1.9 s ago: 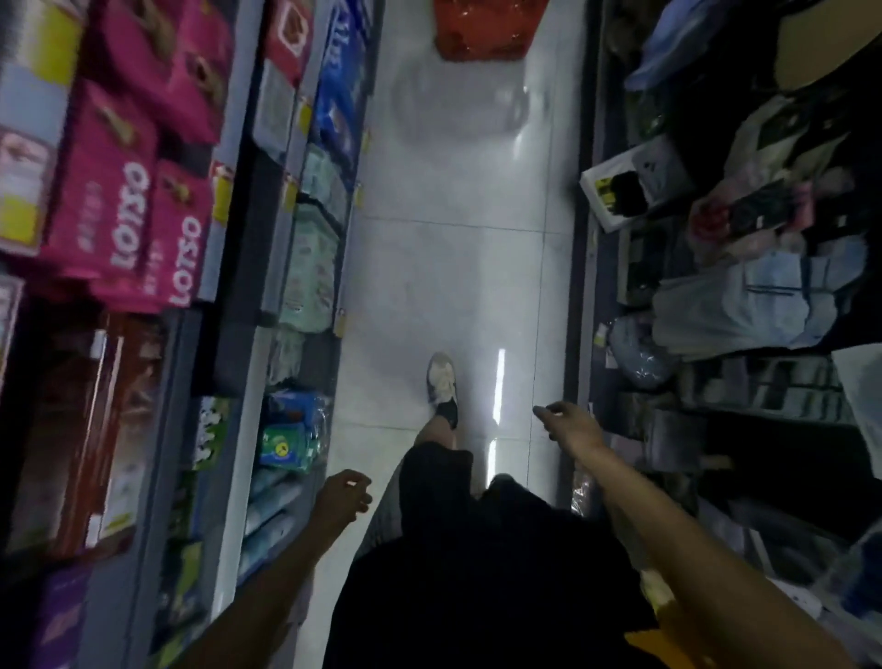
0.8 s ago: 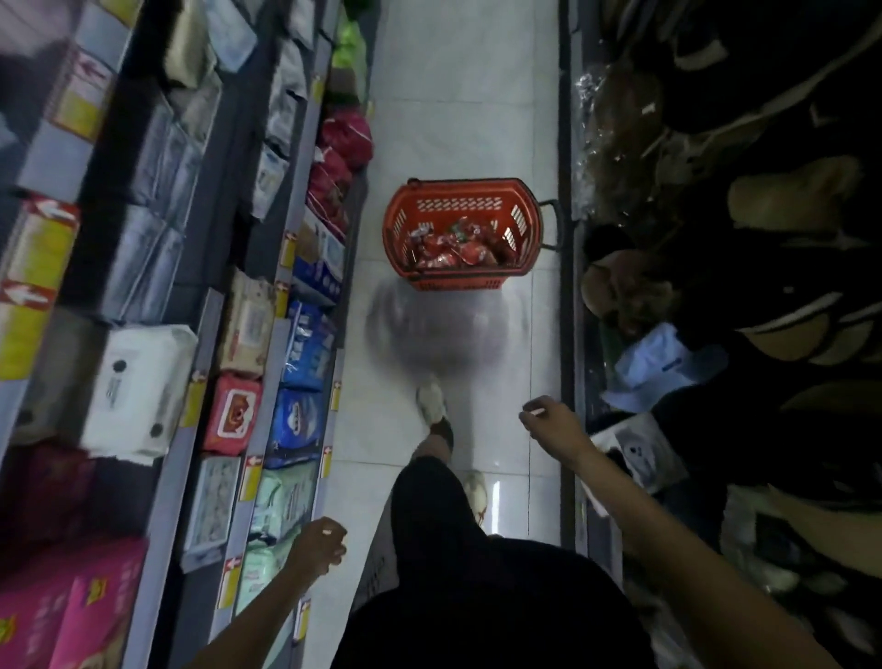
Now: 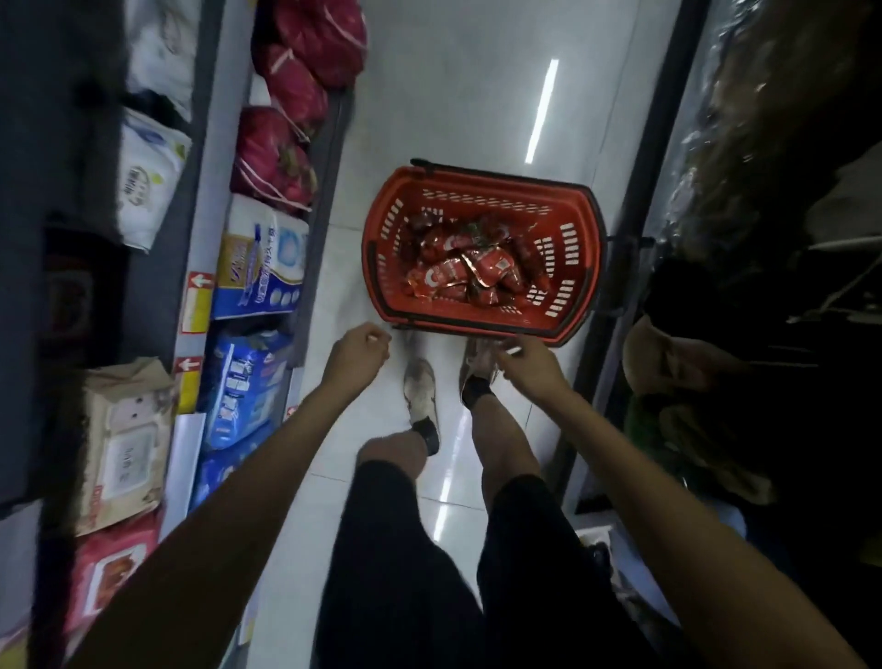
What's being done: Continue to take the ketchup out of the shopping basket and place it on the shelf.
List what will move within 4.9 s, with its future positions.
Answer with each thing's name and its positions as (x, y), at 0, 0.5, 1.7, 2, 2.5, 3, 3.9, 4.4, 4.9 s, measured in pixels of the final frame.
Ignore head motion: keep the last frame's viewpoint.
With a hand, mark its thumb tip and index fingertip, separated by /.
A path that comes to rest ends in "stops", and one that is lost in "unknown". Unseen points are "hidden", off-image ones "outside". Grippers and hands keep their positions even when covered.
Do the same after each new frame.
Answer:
red and green ketchup pouch: (491, 265) (482, 260) (405, 262) (398, 276) (392, 270) (329, 121) hidden hidden hidden
red and green ketchup pouch: hidden hidden (461, 244) (465, 270) (455, 269) (453, 111) hidden hidden hidden
left hand: (383, 341)/(392, 346) (408, 273)/(383, 252) (427, 254)/(417, 278) (415, 283)/(417, 287) (410, 276)/(410, 283) (319, 57)/(381, 97) unknown
right hand: (493, 353)/(494, 355) (473, 277)/(496, 255) (427, 277)/(429, 291) (456, 256)/(451, 232) (440, 274)/(453, 248) (460, 85)/(428, 105) unknown

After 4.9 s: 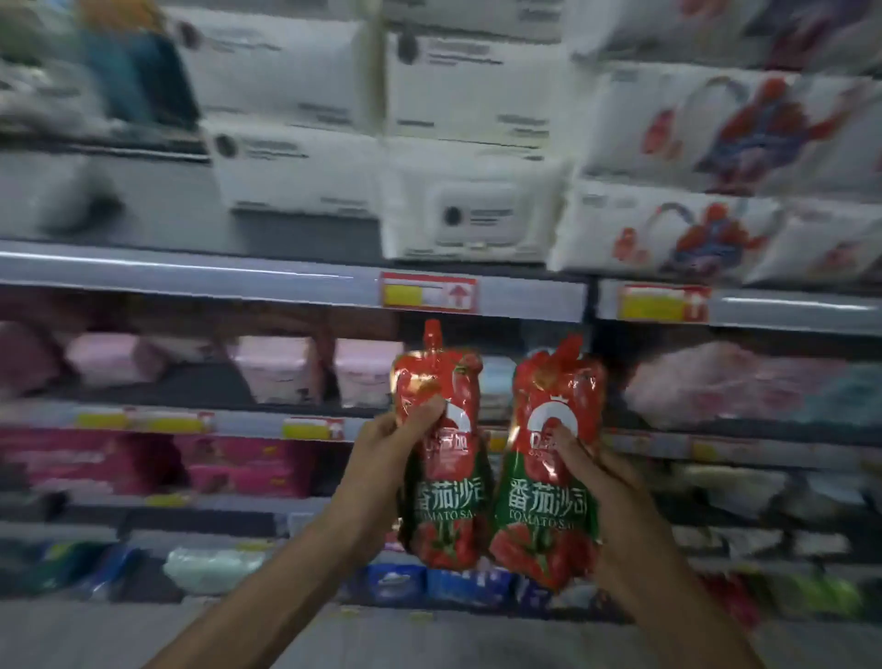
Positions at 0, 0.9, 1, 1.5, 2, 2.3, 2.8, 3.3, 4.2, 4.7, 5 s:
red and green ketchup pouch: (441, 452) outside outside outside outside outside outside outside outside outside outside
red and green ketchup pouch: (549, 466) outside outside outside outside outside outside stops
left hand: (442, 409)/(452, 423) outside outside outside outside outside outside outside outside outside outside
right hand: (548, 437)/(531, 440) outside outside outside outside outside outside outside outside outside outside

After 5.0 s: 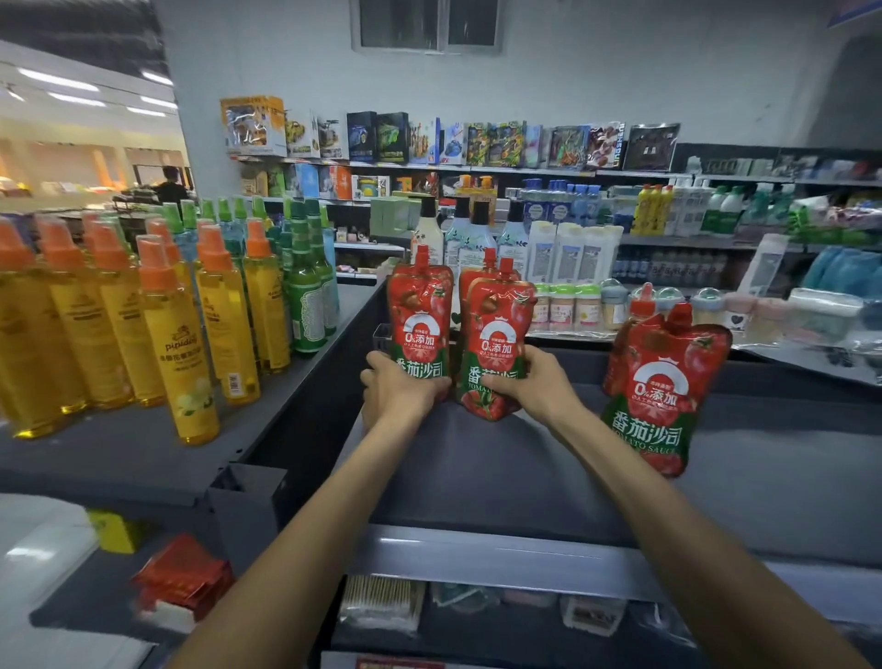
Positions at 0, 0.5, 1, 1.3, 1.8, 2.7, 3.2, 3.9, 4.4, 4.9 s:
red and green ketchup pouch: (663, 395) (663, 395) (663, 395) (663, 395) (663, 395) (663, 395) (663, 395) (660, 401) (523, 373) (419, 374)
left hand: (450, 380)/(390, 363) (447, 386)/(389, 361) (447, 385)/(396, 363) (449, 385)/(395, 362) (448, 385)/(400, 361) (448, 389)/(395, 372) (580, 424)/(555, 401) (695, 316)/(661, 317) (545, 284)/(527, 267) (426, 349)/(383, 326)
right hand: (480, 385)/(494, 362) (484, 410)/(512, 382) (480, 407)/(509, 373) (483, 400)/(511, 373) (486, 398)/(512, 373) (485, 405)/(513, 376) (624, 452)/(645, 430) (628, 464)/(628, 430) (495, 438)/(504, 393) (409, 421)/(429, 394)

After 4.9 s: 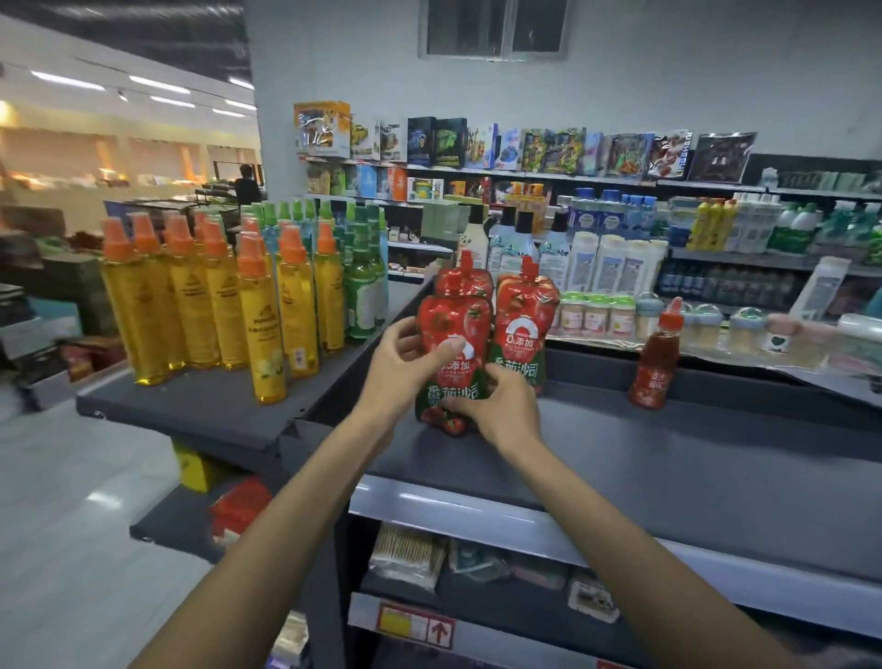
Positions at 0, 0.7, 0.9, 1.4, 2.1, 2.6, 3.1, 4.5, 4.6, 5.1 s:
red and green ketchup pouch: (452, 361) (456, 349) (455, 347) (454, 340) (450, 339) (473, 356) hidden hidden hidden hidden
left hand: (459, 340)/(425, 318) (445, 396)/(433, 376) (448, 397)/(433, 374) (443, 373)/(429, 356) (440, 380)/(416, 362) (616, 483)/(614, 472) outside outside outside outside
right hand: (441, 402)/(460, 381) (446, 415)/(468, 386) (447, 412)/(468, 383) (453, 402)/(474, 382) (464, 411)/(488, 383) (672, 524)/(689, 477) unknown

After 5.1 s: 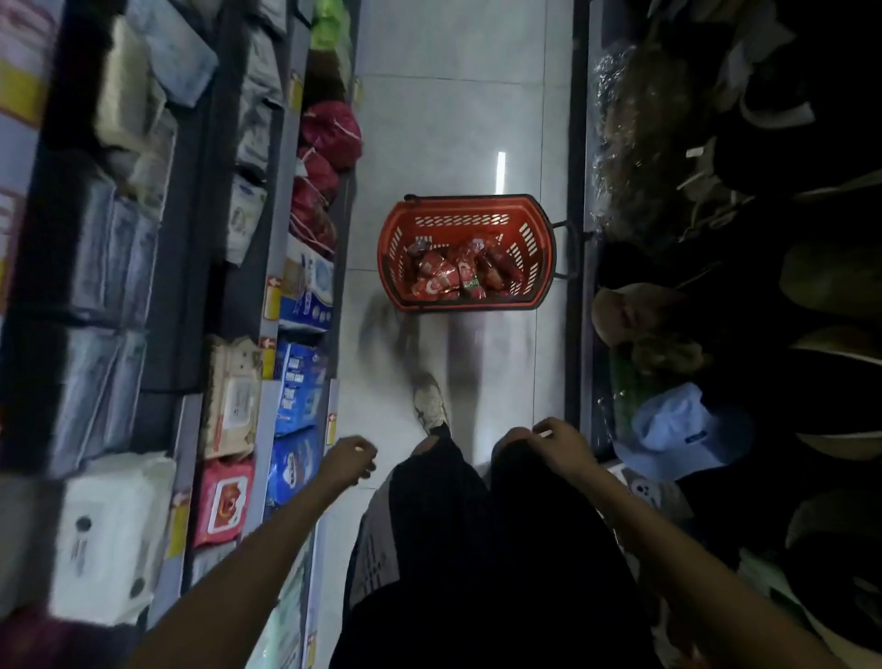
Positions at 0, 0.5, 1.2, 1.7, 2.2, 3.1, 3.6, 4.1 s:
red and green ketchup pouch: (469, 273) (469, 273) (466, 271) (456, 250) (414, 273) (431, 163) outside outside
red and green ketchup pouch: (436, 284) (436, 284) (436, 284) (436, 284) (436, 278) (500, 146) outside outside
left hand: (372, 456)/(373, 463) (412, 268)/(412, 274) (429, 293)/(416, 287) (449, 251)/(446, 258) (413, 263)/(411, 269) (435, 150)/(435, 158) outside outside
right hand: (524, 432)/(531, 437) (502, 276)/(503, 282) (461, 290)/(482, 287) (464, 274)/(466, 268) (446, 282)/(440, 270) (494, 122)/(479, 136) outside outside

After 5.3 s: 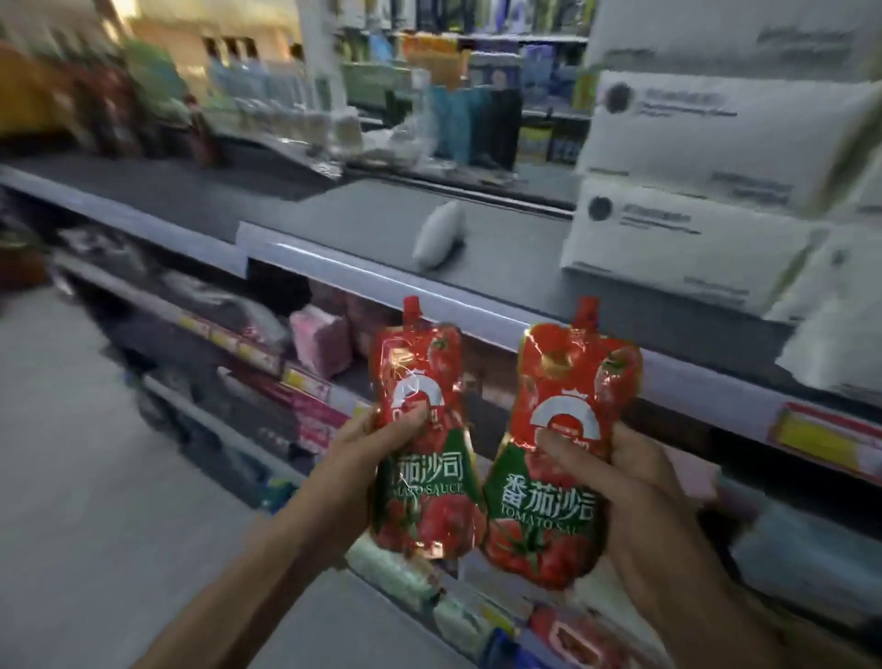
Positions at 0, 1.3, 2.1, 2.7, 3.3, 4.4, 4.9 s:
red and green ketchup pouch: (422, 437) outside (39, 103) (37, 115) (70, 114) (103, 117) (100, 117)
red and green ketchup pouch: (560, 451) (68, 142) (117, 128) stops
left hand: (427, 422)/(437, 420) outside (36, 114)/(50, 108) (23, 121)/(50, 117) (34, 109)/(45, 98) (72, 137)/(61, 130) (74, 139)/(66, 134)
right hand: (546, 440)/(537, 415) (43, 135)/(51, 136) (103, 128)/(119, 115) (24, 123)/(30, 107) (62, 137)/(73, 121) (95, 148)/(110, 138) (89, 150)/(112, 139)

